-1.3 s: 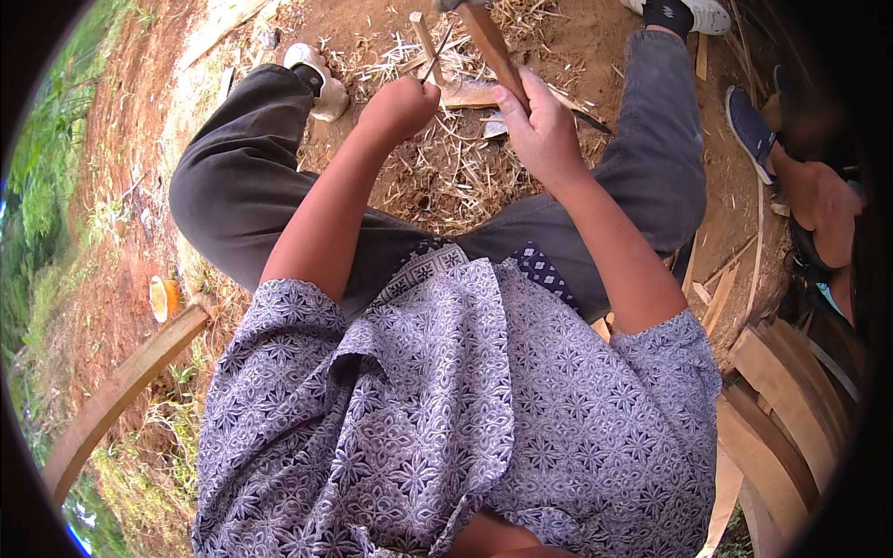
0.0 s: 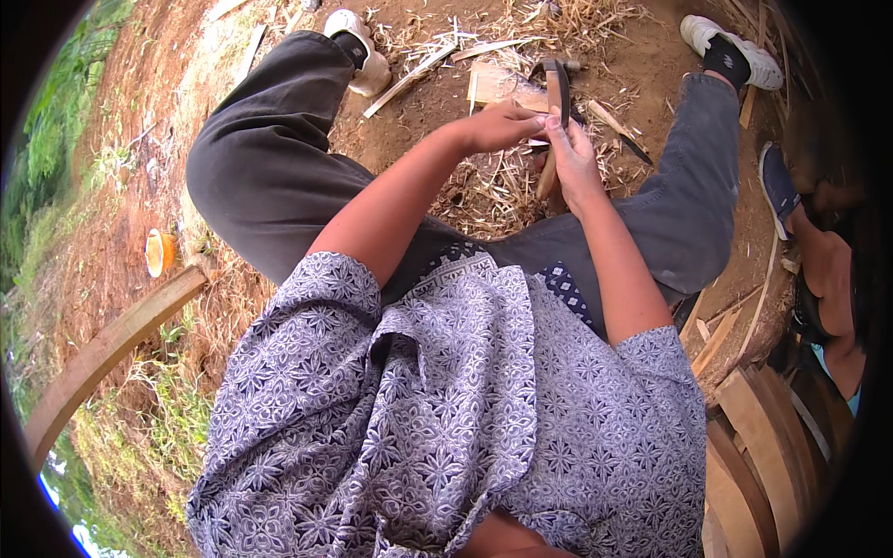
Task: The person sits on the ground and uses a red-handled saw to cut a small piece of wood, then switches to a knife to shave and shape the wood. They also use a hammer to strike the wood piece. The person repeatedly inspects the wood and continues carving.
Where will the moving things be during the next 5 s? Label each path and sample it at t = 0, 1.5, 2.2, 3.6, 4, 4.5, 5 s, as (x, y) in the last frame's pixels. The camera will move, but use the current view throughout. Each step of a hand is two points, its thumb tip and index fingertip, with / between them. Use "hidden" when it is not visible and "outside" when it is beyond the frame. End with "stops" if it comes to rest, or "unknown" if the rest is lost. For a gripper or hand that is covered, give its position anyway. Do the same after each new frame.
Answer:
wooden-handled claw hammer: (553, 128) (577, 133) stops
curved knife with wooden handle: (564, 103) (521, 105) (499, 89) (498, 105) (492, 102) (506, 111) (486, 100)
small wooden stick: (530, 124) (491, 79) (500, 80) (503, 87) (499, 86) (505, 107) (489, 101)
left hand: (541, 115)/(544, 121) (459, 62)/(475, 57) (489, 99)/(521, 59) (474, 122)/(555, 58) (477, 116)/(550, 53) (491, 122)/(562, 64) (484, 109)/(560, 53)
right hand: (552, 117)/(547, 111) (526, 130)/(522, 119) (508, 108)/(504, 95) (499, 119)/(499, 106) (495, 118)/(498, 105) (502, 123)/(509, 114) (491, 119)/(501, 112)

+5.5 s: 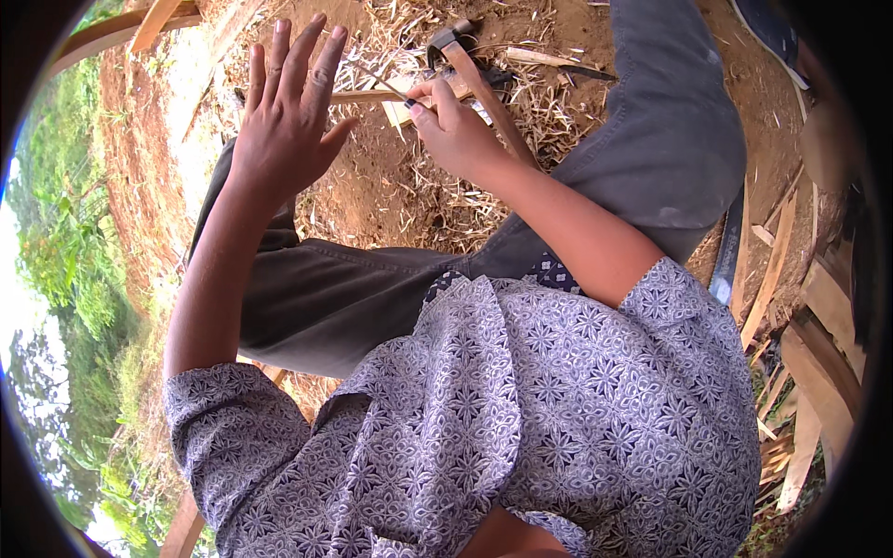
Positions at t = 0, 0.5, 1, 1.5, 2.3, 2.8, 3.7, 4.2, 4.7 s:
curved knife with wooden handle: (393, 89) (425, 102) (420, 109) (425, 105) (435, 24) (417, 35) (397, 55) (371, 99) (372, 97)
small wooden stick: (370, 96) (381, 98) (405, 110) (362, 126) (381, 115) (385, 84) (368, 94) stops
left hand: (351, 113)/(344, 29) (357, 128)/(364, 45) (368, 202)/(405, 138) (326, 182)/(331, 125) (351, 165)/(348, 133) (382, 118)/(386, 85) (383, 107)/(372, 82) (372, 109)/(375, 82) (370, 105)/(374, 84)
right hand: (416, 113)/(422, 100) (430, 119)/(436, 106) (434, 130)/(439, 114) (431, 119)/(441, 113) (403, 85)/(381, 81) (404, 84)/(386, 67) (412, 90)/(384, 70) (435, 147)/(393, 95) (435, 148)/(390, 99)

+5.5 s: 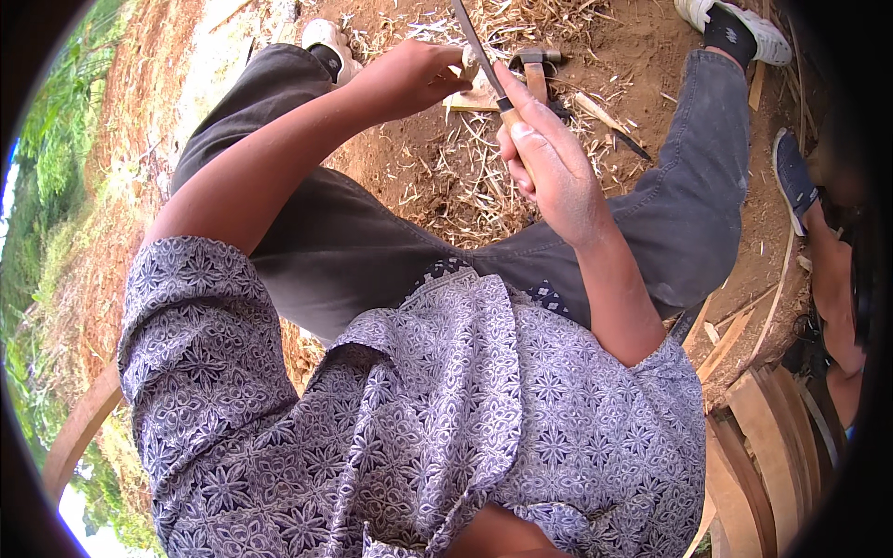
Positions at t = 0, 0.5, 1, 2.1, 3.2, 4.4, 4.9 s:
curved knife with wooden handle: (488, 73) (483, 56) (519, 51) (505, 62) (509, 68) (454, 60) (423, 41)
left hand: (464, 89)/(457, 72) (471, 77)/(471, 66) (474, 72)/(475, 66) (476, 75)/(469, 71) (476, 75)/(477, 69) (462, 70)/(486, 94) (412, 50)/(407, 85)
right hand: (524, 134)/(496, 80) (521, 89)/(492, 48) (550, 93)/(524, 43) (542, 97)/(515, 57) (540, 98)/(514, 58) (468, 122)/(460, 84) (570, 98)/(554, 94)

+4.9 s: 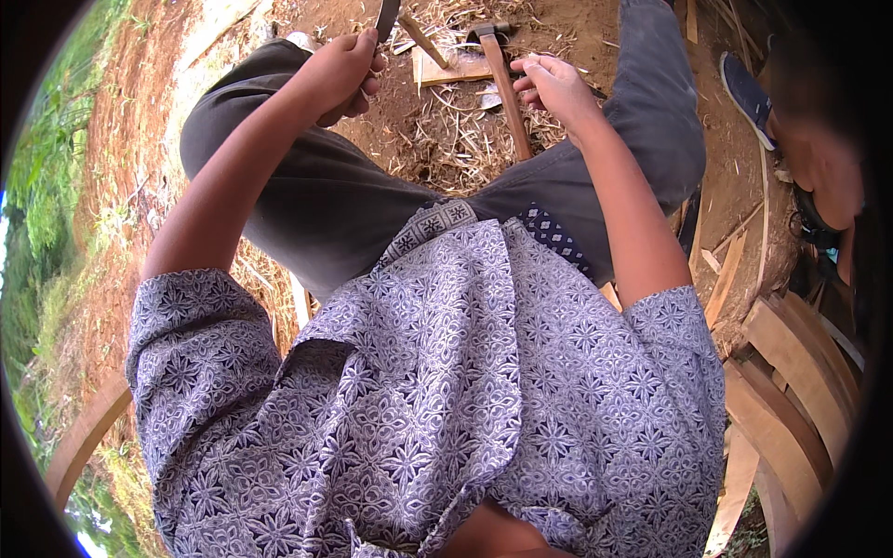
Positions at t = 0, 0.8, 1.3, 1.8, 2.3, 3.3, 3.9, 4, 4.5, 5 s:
wooden-handled claw hammer: (507, 92) (507, 92) (507, 92) (507, 92) (507, 92) (516, 70) (512, 27) outside outside (530, 18)
curved knife with wooden handle: (385, 25) (410, 9) (416, 7) (424, 6) (415, 3) (428, 4) (444, 2) (435, 1) outside (458, 2)
small wooden stick: (423, 40) (433, 33) (449, 37) (447, 40) (445, 37) (427, 32) (438, 31) (424, 37) (419, 34) (440, 37)
left hand: (376, 32)/(374, 67) (394, 19)/(371, 50) outside/(390, 19) (404, 19)/(386, 38) (398, 13)/(382, 33) (396, 27)/(385, 39) (399, 23)/(394, 31) (391, 29)/(391, 34) (382, 25)/(383, 33) (399, 31)/(402, 34)
right hand: (526, 63)/(513, 65) (423, 38)/(430, 31) (441, 36)/(452, 31) (437, 39)/(449, 34) (435, 38)/(448, 33) (526, 88)/(541, 76) (560, 52)/(563, 50) (575, 34)/(574, 30) (588, 11)/(581, 4) (573, 37)/(575, 38)

